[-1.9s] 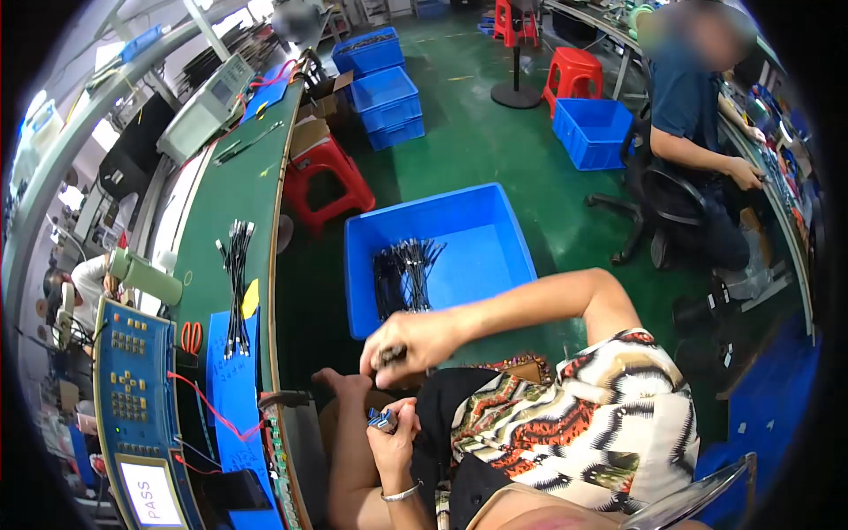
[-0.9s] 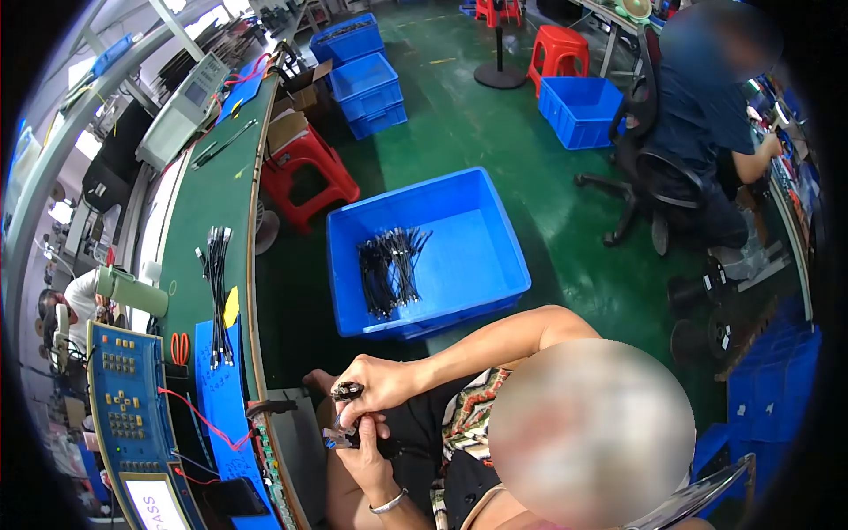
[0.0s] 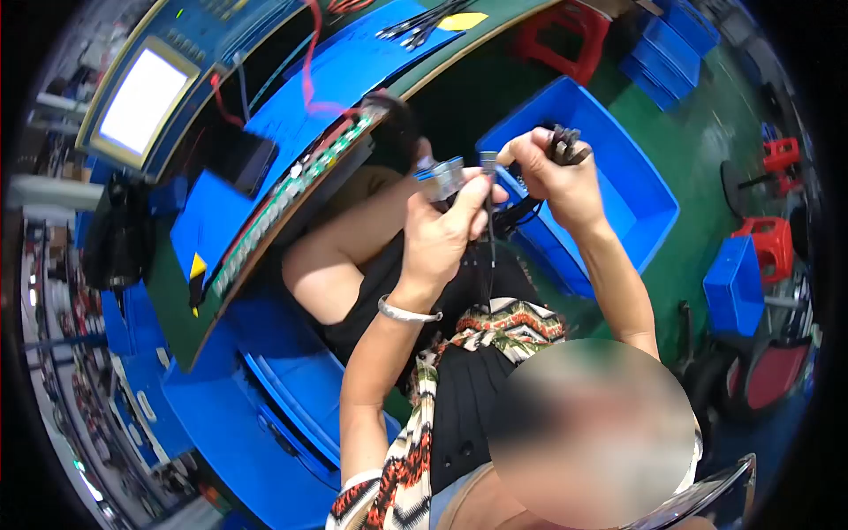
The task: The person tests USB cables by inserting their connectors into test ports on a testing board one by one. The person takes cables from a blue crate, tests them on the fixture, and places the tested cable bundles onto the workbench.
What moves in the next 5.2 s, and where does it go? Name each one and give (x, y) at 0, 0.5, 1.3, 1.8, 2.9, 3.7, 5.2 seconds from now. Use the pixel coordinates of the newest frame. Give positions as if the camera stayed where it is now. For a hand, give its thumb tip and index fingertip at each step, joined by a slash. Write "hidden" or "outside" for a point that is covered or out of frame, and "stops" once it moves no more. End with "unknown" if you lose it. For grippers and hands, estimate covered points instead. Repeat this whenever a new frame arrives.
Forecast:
bundle of black USB cables: (448, 192) (469, 203) (403, 248) (286, 286) (320, 271) (325, 259) (327, 257)
bundle of black USB cables: (556, 162) (548, 216) (491, 223) (503, 241) (453, 153) (421, 149) (397, 128)
black USB cable: (490, 212) (514, 195) (451, 249) (380, 262) (384, 239) (401, 249) (394, 245)
left hand: (482, 178)/(487, 174) (501, 177)/(509, 163) (429, 213)/(447, 205) (286, 246)/(291, 246) (327, 240)/(331, 244) (325, 229)/(333, 226) (321, 228)/(329, 223)
right hand: (517, 144)/(511, 162) (528, 227)/(528, 229) (460, 246)/(448, 247) (488, 243)/(493, 250) (433, 121)/(425, 142) (386, 145)/(395, 166) (371, 130)/(372, 144)

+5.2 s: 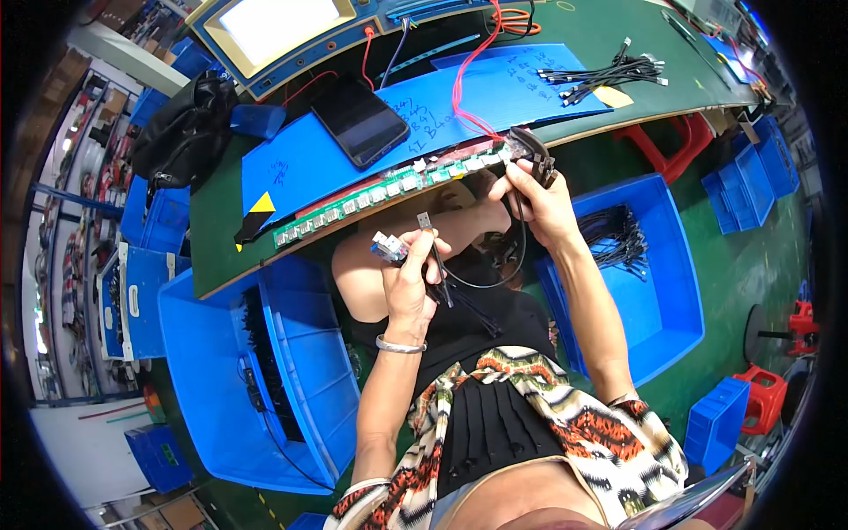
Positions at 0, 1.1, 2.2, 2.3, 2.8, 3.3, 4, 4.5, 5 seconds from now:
bundle of black USB cables: (416, 266) (399, 237) (406, 285) (410, 288) (412, 284) (412, 291) (401, 291) (409, 284) (443, 279)
bundle of black USB cables: (537, 179) (532, 173) (674, 81) (655, 66) (611, 61) (609, 67) hidden hidden hidden
bundle of black USB cables: (603, 76) (603, 76) (603, 76) (603, 76) (603, 76) (605, 71) (629, 57) (666, 46) (717, 189)
left hand: (424, 236)/(431, 234) (415, 202)/(419, 204) (418, 255)/(426, 253) (422, 259)/(431, 257) (427, 258)/(436, 256) (425, 265)/(432, 262) (414, 264)/(421, 263) (424, 254)/(432, 254) (453, 250)/(462, 249)
right hand: (512, 168)/(506, 181) (511, 157)/(500, 161) (656, 76)/(662, 75) (604, 67)/(602, 59) (557, 92)/(551, 37) (611, 98)/(577, 53) (607, 61)/(604, 43) outside (742, 122)/(742, 150)

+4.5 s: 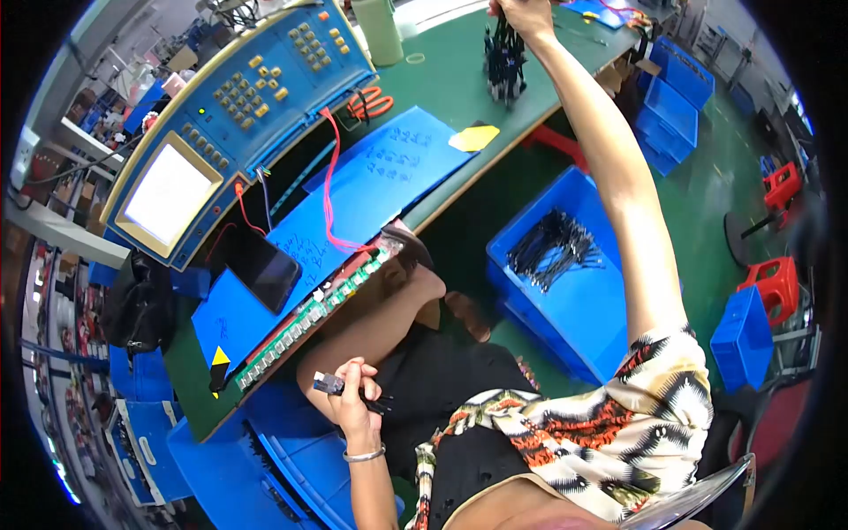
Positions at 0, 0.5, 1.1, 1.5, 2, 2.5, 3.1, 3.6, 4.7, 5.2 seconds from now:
bundle of black USB cables: (348, 392) (371, 381) (376, 394) (385, 391) (408, 375) (373, 408) (348, 391) (338, 396) (329, 374) (331, 364)
bundle of black USB cables: (505, 56) (602, 180) (594, 293) (594, 264) hidden hidden hidden hidden hidden hidden
black USB cable: hidden hidden hidden hidden hidden hidden hidden (363, 396) (385, 379) (404, 336)
left hand: (351, 364)/(359, 361) (372, 354)/(380, 350) (371, 365)/(377, 360) (376, 361)/(387, 357) (429, 356)/(440, 351) (396, 391)/(396, 375) (346, 376)/(354, 361) (346, 381)/(359, 369) (326, 341)/(331, 343) (324, 332)/(328, 333)
right hand: outside (600, 93)/(613, 122) (580, 300)/(580, 301) (558, 289)/(556, 281) (474, 377)/(420, 342) (407, 437)/(382, 419) (396, 406)/(382, 394) (348, 364)/(345, 363) (420, 393)/(424, 395) (503, 265)/(504, 258)

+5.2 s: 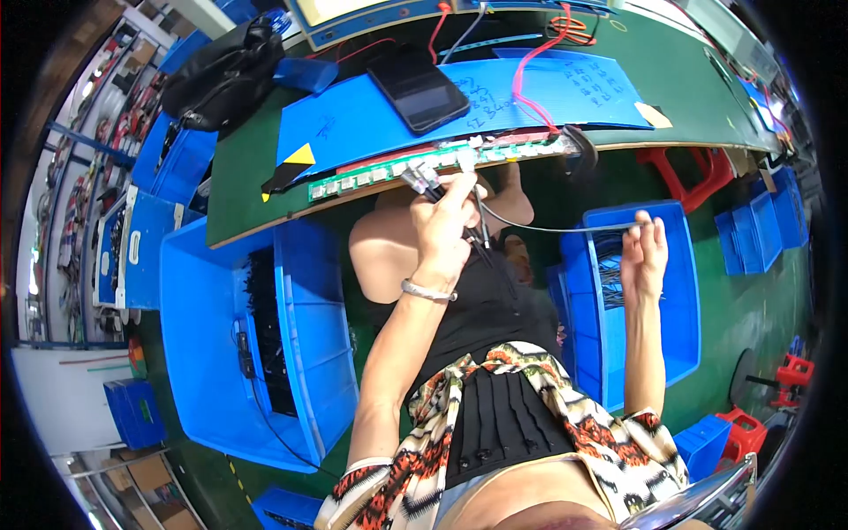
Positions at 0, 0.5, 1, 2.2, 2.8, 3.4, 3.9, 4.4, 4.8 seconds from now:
bundle of black USB cables: (453, 216) (457, 223) (456, 220) (435, 195) (457, 240) (467, 242) (453, 219) (449, 216) (447, 197)
black USB cable: (543, 229) (518, 259) (521, 255) (524, 250) (562, 233) (555, 185) hidden hidden hidden
black USB cable: hidden hidden hidden hidden hidden (502, 247) (507, 242) (536, 264) (525, 262)
left hand: (469, 178)/(472, 182) (468, 178)/(469, 181) (468, 178)/(470, 180) (470, 179)/(471, 179) (480, 223)/(487, 230) (494, 235)/(510, 231) (481, 205)/(489, 201) (475, 194)/(488, 199) (474, 182)/(481, 189)
right hand: (649, 225)/(649, 220) (553, 173)/(547, 181) (561, 167)/(552, 173) (563, 155)/(557, 160) (547, 236)/(550, 245) (508, 215)/(507, 213) (523, 263)/(535, 247) (605, 179)/(594, 189) (562, 171)/(554, 190)

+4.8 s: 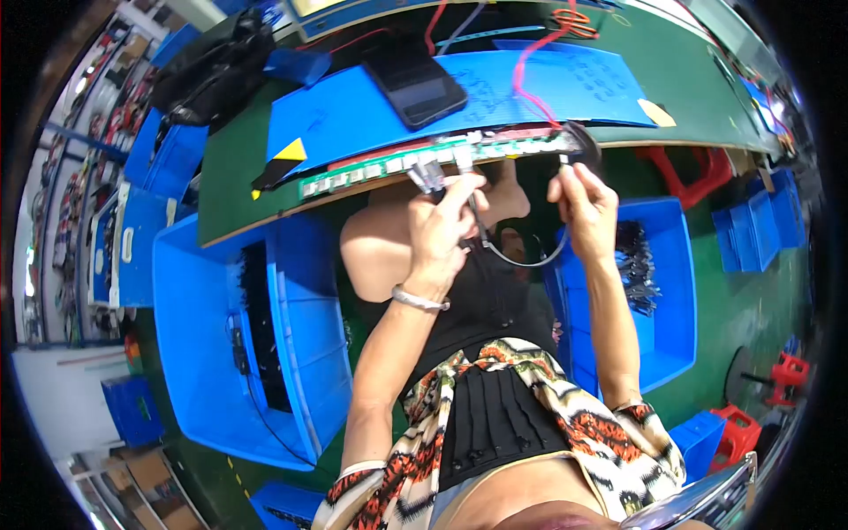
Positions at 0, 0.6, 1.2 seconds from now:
bundle of black USB cables: (444, 196) (454, 226) (457, 230)
right hand: (564, 170)/(555, 190) (560, 168)/(555, 180) (567, 158)/(562, 172)

